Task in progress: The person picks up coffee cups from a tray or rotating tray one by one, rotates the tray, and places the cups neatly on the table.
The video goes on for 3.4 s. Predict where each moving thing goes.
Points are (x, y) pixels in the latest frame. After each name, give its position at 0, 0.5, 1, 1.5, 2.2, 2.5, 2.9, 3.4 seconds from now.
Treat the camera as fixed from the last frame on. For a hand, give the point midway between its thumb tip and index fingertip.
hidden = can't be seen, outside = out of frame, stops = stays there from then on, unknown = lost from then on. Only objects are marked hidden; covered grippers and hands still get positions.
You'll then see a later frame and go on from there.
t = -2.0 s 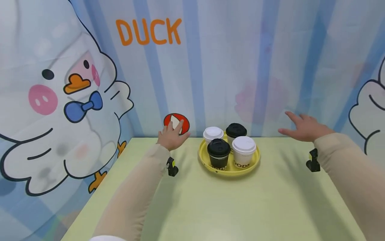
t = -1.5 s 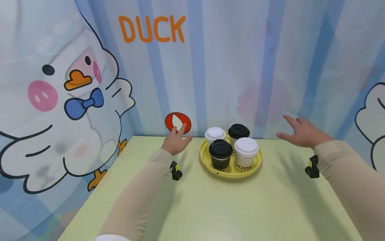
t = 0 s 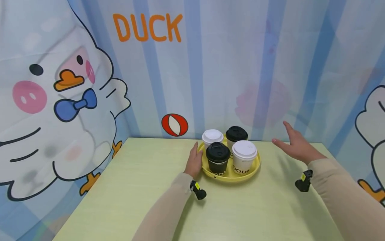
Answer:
white cup with black lid: (236, 137) (236, 137) (236, 137) (236, 137) (234, 136) (234, 137) (236, 132) (254, 125)
right hand: (271, 129) (271, 133) (265, 127) (246, 112) (224, 129) (224, 131) (226, 124) (244, 115)

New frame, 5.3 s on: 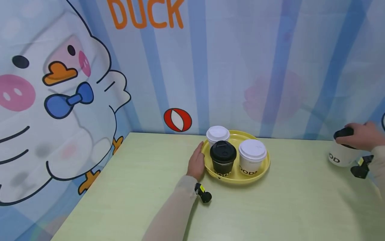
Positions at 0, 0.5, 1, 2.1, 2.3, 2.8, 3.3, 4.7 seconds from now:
white cup with black lid: (344, 149) (348, 150) (351, 152) stops

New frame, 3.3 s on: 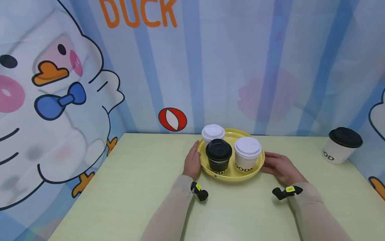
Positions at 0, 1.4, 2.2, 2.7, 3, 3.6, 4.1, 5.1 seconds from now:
left hand: (197, 144) (193, 131) (242, 162) (243, 172) (241, 172) (236, 173) (228, 173) (222, 173)

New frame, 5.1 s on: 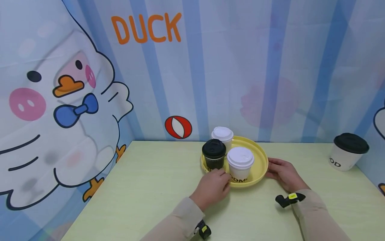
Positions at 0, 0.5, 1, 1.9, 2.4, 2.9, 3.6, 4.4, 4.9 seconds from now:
left hand: (226, 178) (251, 184) (261, 176) (257, 174) (253, 176) (248, 178) (239, 179) (245, 176) (253, 172)

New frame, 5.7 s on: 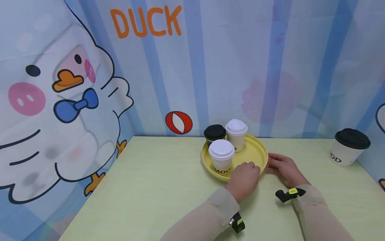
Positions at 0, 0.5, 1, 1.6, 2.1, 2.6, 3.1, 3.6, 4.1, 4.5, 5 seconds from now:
left hand: (251, 170) (245, 172) (241, 173) (236, 173) (232, 174) (230, 174) (248, 170) (247, 171) (243, 173) (239, 174) (234, 172)

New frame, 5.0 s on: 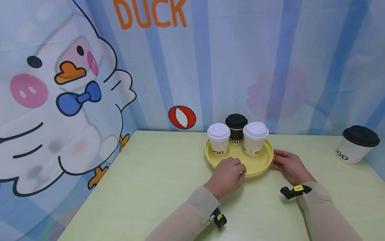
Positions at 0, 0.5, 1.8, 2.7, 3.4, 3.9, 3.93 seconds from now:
white cup with white lid: (254, 139) (254, 139) (254, 139) (249, 141) (262, 123) (302, 119) (304, 120)
left hand: (239, 168) (202, 141) (206, 144) stops
right hand: (265, 150) (265, 150) (270, 113) (247, 130) (262, 110) (302, 106) (303, 107)

